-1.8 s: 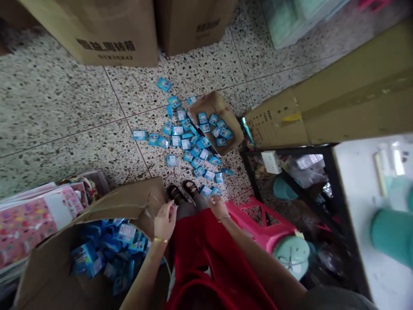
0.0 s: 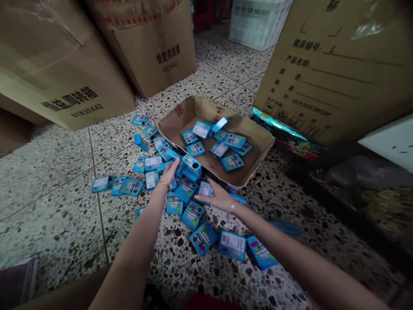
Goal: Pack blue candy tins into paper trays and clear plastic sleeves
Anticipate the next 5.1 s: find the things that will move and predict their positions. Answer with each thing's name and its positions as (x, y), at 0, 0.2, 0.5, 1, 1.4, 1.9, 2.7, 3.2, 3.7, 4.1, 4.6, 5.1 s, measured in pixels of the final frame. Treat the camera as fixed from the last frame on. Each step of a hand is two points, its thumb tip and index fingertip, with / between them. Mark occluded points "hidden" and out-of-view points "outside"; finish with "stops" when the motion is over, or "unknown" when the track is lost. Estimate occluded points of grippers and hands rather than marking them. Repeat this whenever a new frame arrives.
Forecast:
handful of blue candy tins: (188, 171) (190, 167) (184, 178) (236, 143) hidden hidden hidden hidden hidden hidden hidden hidden
handful of blue candy tins: hidden hidden hidden (199, 214) (207, 213) (216, 163) hidden hidden hidden hidden hidden hidden
blue candy tin: hidden (232, 204) (232, 204) (232, 204) (228, 207) (256, 143) hidden hidden hidden hidden hidden hidden
blue candy tin: hidden hidden (215, 195) (215, 195) (215, 195) (215, 195) (230, 166) hidden hidden hidden hidden hidden
blue candy tin: (285, 228) (285, 228) (285, 228) (285, 228) (285, 228) (285, 228) (271, 162) hidden hidden hidden hidden hidden
pair of blue candy tins: hidden hidden hidden hidden (234, 253) (234, 253) (234, 253) (247, 248) (253, 225) (232, 129) hidden hidden
blue candy tin: (232, 245) (232, 245) (232, 245) (232, 245) (232, 245) (232, 245) (232, 245) (247, 244) (244, 263) (244, 263) (244, 263) (236, 263)
handful of blue candy tins: hidden hidden hidden hidden hidden hidden hidden (172, 180) (172, 180) (172, 180) (174, 188) (176, 192)
blue candy tin: hidden hidden hidden hidden (192, 166) (192, 166) (192, 166) (192, 166) (192, 166) (192, 166) (187, 171) (245, 146)
left hand: (178, 158)/(177, 161) (186, 163)/(181, 162) (179, 184)/(168, 176) (210, 170)/(202, 159) (212, 218)/(192, 202) (215, 168)/(206, 158) (233, 180)/(217, 157) (228, 281)/(244, 247) (248, 242)/(249, 198) (183, 170)/(172, 151) (185, 200)/(176, 178) (189, 210)/(176, 184)
right hand: (197, 194)/(205, 179) (189, 173)/(195, 166) (183, 193)/(185, 183) (239, 177)/(245, 173) (229, 220)/(229, 196) (260, 156)/(268, 124) (285, 167)/(278, 152) (271, 274)/(249, 243) (251, 225)/(246, 203) (222, 200)/(219, 182) (188, 176)/(186, 167) (221, 252)/(215, 216)

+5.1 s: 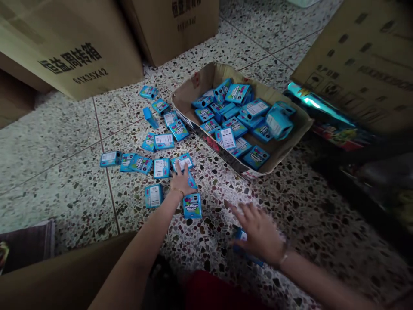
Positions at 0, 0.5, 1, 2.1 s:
blue candy tin: (245, 245) (271, 146) hidden hidden
handful of blue candy tins: (186, 172) (222, 134) hidden hidden
left hand: (199, 191)/(186, 164) (222, 145)/(194, 113) (188, 171)/(177, 156) (171, 170)/(153, 164)
right hand: (234, 235)/(231, 200) (257, 163)/(298, 111) (198, 224)/(186, 197) (227, 174)/(232, 160)

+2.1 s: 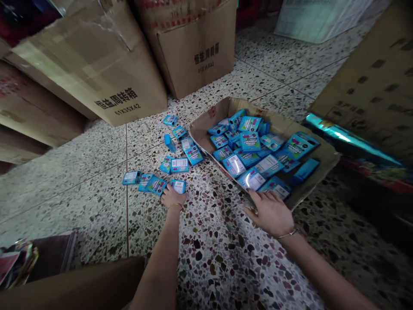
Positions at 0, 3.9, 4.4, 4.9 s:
shallow cardboard tray: (261, 153) (247, 144) (245, 144) (242, 145)
handful of blue candy tins: hidden (179, 135) (178, 127) (210, 132)
left hand: (186, 193)/(170, 185) (180, 138)/(179, 141) (186, 130)/(177, 117) (199, 127)/(202, 108)
right hand: (244, 205)/(250, 190) (227, 177)/(219, 167) unknown

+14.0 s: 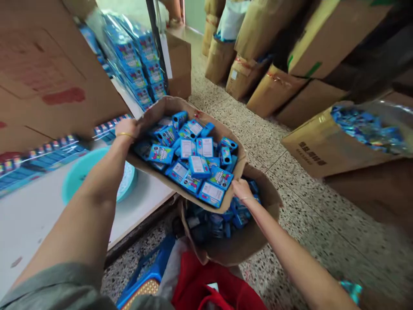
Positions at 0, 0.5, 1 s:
shallow cardboard tray: (187, 153) (165, 151) (165, 151)
left hand: (144, 123)/(138, 130) (225, 220)/(227, 221) (233, 200)/(230, 203)
right hand: (233, 180)/(229, 185) (248, 185)/(249, 189) (246, 197)/(253, 194)

